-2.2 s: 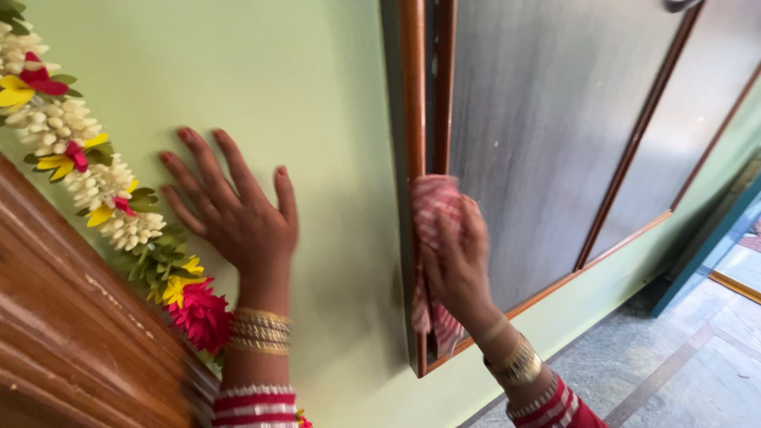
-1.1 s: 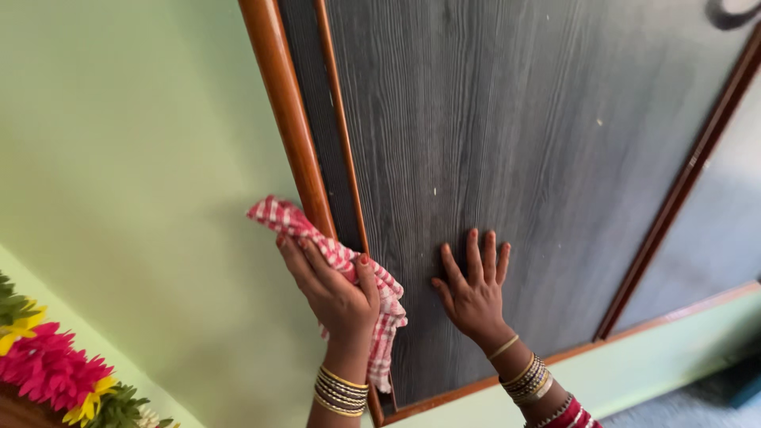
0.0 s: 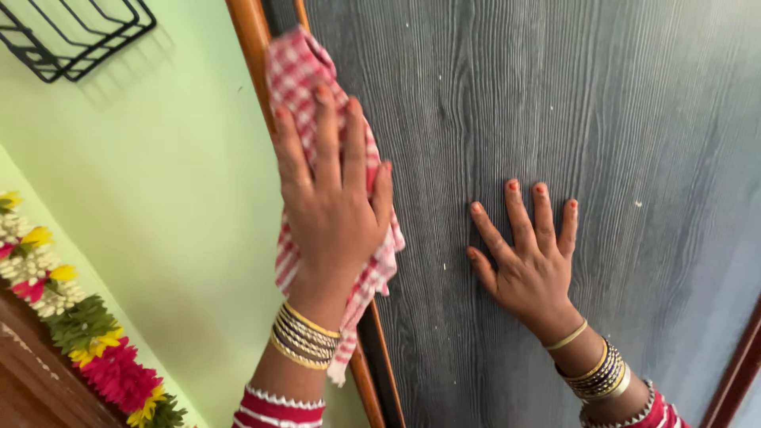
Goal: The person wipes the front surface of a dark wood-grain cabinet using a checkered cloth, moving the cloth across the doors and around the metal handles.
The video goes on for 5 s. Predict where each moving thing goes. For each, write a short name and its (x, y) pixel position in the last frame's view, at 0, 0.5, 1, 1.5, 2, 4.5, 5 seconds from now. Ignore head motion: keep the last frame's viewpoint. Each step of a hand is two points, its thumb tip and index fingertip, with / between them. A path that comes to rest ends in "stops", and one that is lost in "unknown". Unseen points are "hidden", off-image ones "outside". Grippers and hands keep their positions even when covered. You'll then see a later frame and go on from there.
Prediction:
red and white checkered cloth: (331, 178) (311, 105) (314, 109) (370, 174) (468, 235) (522, 76) hidden
left hand: (378, 155)/(340, 94) outside (326, 50)/outside (416, 192)/(430, 156) (481, 223)/(478, 195) (492, 191)/(428, 109) (459, 193)/(405, 118)
right hand: (466, 247)/(472, 203) (427, 148)/(416, 85) (474, 106)/(473, 51) (511, 220)/(507, 175) (476, 223)/(472, 157) outside unknown

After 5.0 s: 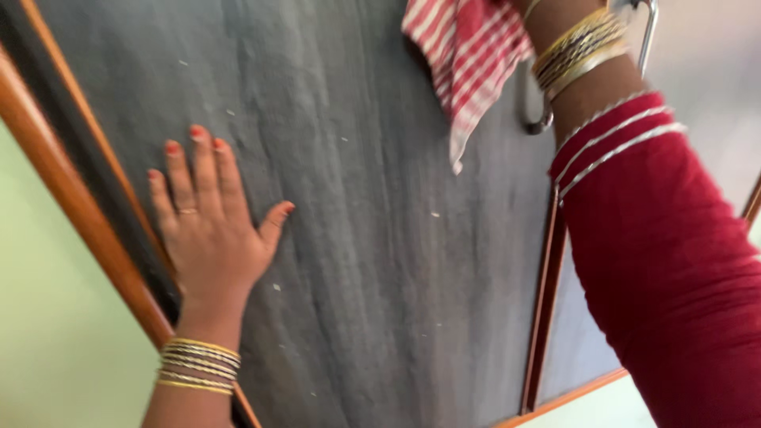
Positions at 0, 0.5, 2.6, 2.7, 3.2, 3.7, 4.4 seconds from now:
red and white checkered cloth: hidden hidden (662, 83) (661, 100) (522, 243) (517, 249) (542, 250)
left hand: (291, 208)/(217, 140) (406, 138)/(357, 74) (447, 113)/(407, 58) (450, 113)/(407, 58) (457, 106)/(414, 59) (451, 106)/(406, 68) (445, 112)/(406, 83)

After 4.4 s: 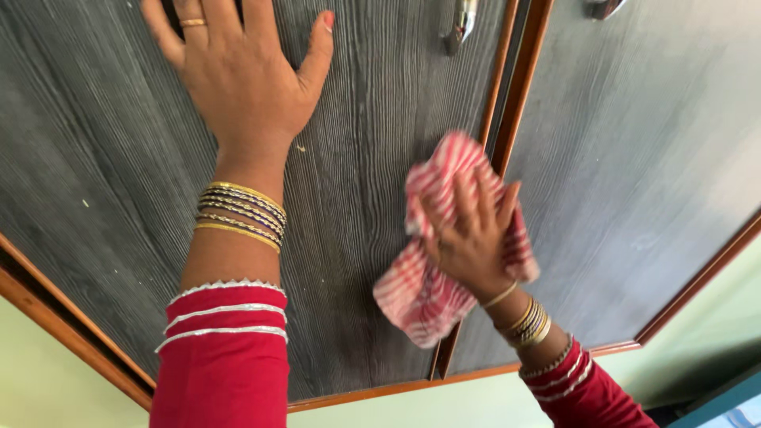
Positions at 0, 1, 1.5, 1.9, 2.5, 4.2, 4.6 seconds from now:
red and white checkered cloth: (452, 240) (435, 323) (451, 219) (438, 291) (424, 180) (343, 107) (291, 75)
right hand: (423, 227)/(419, 190) (424, 310)/(443, 285) (441, 185)/(484, 147) (422, 266)/(441, 235) (379, 139)/(409, 86) (271, 36)/outside outside

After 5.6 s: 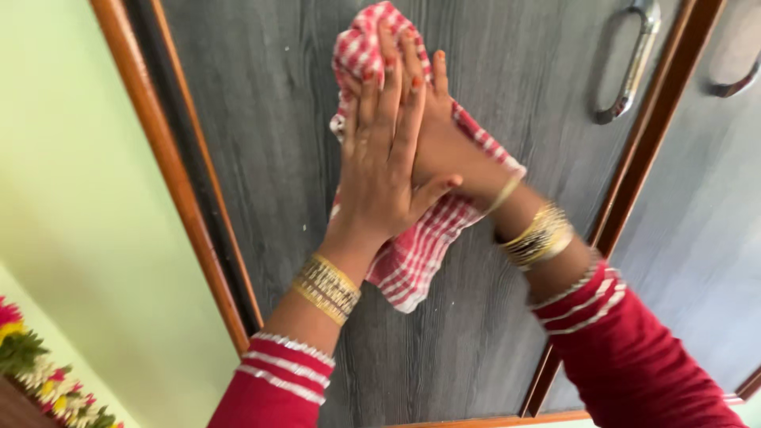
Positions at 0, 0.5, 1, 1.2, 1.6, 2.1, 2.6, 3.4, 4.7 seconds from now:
red and white checkered cloth: (416, 160) (395, 164) (269, 206) (293, 318) (287, 261) (306, 315) (348, 238) (398, 220) (528, 147)
left hand: (462, 180)/(420, 86) (421, 135)/(407, 78) (272, 176)/(227, 134) (299, 289)/(263, 259) (293, 236)/(238, 208) (313, 292)/(269, 266) (386, 212)/(356, 165) (449, 200)/(434, 147) (578, 126)/(593, 57)
right hand: (351, 129)/(343, 63) (501, 140)/(505, 99) (490, 174)/(499, 130) (488, 190)/(497, 149) (489, 193)/(495, 153) (488, 194)/(495, 155) (483, 192)/(489, 155) (477, 204)/(484, 166) (521, 248)/(545, 217)

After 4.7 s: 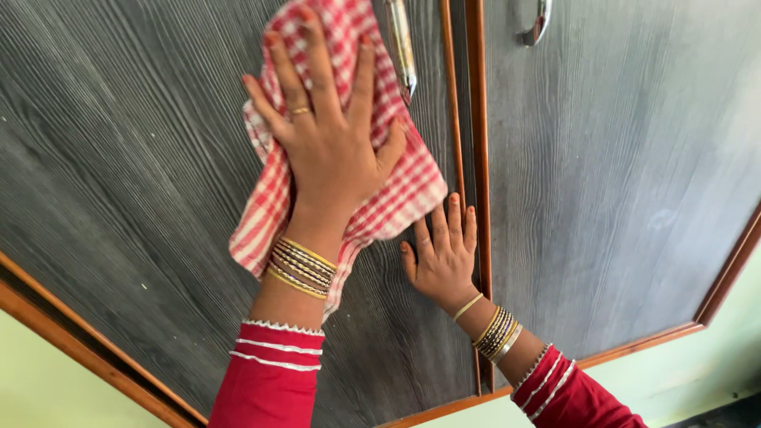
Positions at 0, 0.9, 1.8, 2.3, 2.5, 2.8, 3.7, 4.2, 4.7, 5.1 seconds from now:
red and white checkered cloth: (337, 149) (324, 136) (265, 90) (127, 60) (69, 47) (5, 33) (299, 242) (240, 300) (323, 308) (218, 379)
left hand: (387, 112)/(361, 37) (396, 135)/(369, 46) (347, 88)/outside unknown
right hand: (405, 242)/(418, 205) (404, 242)/(415, 208) (408, 244)/(415, 210) (411, 246)/(421, 211) (412, 245)/(422, 210) (411, 247)/(421, 211) (393, 249)/(414, 208) (393, 252)/(409, 212) (403, 247)/(412, 210) (405, 247)/(416, 212)

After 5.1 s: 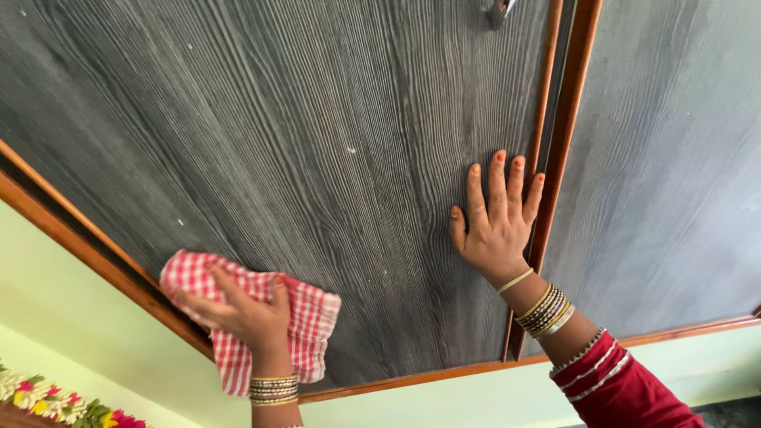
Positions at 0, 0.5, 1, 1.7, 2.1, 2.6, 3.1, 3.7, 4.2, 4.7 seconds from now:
red and white checkered cloth: (252, 319) (392, 275) (427, 271) (544, 166) (538, 261) (571, 91) (549, 203) (679, 107) outside outside
left hand: (275, 275)/(206, 264) (432, 247)/(383, 218) (418, 261)/(398, 216) (439, 154)/(389, 74) (445, 97)/(403, 8) (447, 92)/(407, 2) (450, 98)/(401, 4) outside outside outside
right hand: (456, 203)/(474, 164) (461, 203)/(473, 162) (411, 308)/(419, 264) (513, 135)/(518, 86) (498, 236)/(537, 203) (533, 12)/outside (500, 174)/(510, 135) (644, 67)/(653, 18) outside outside

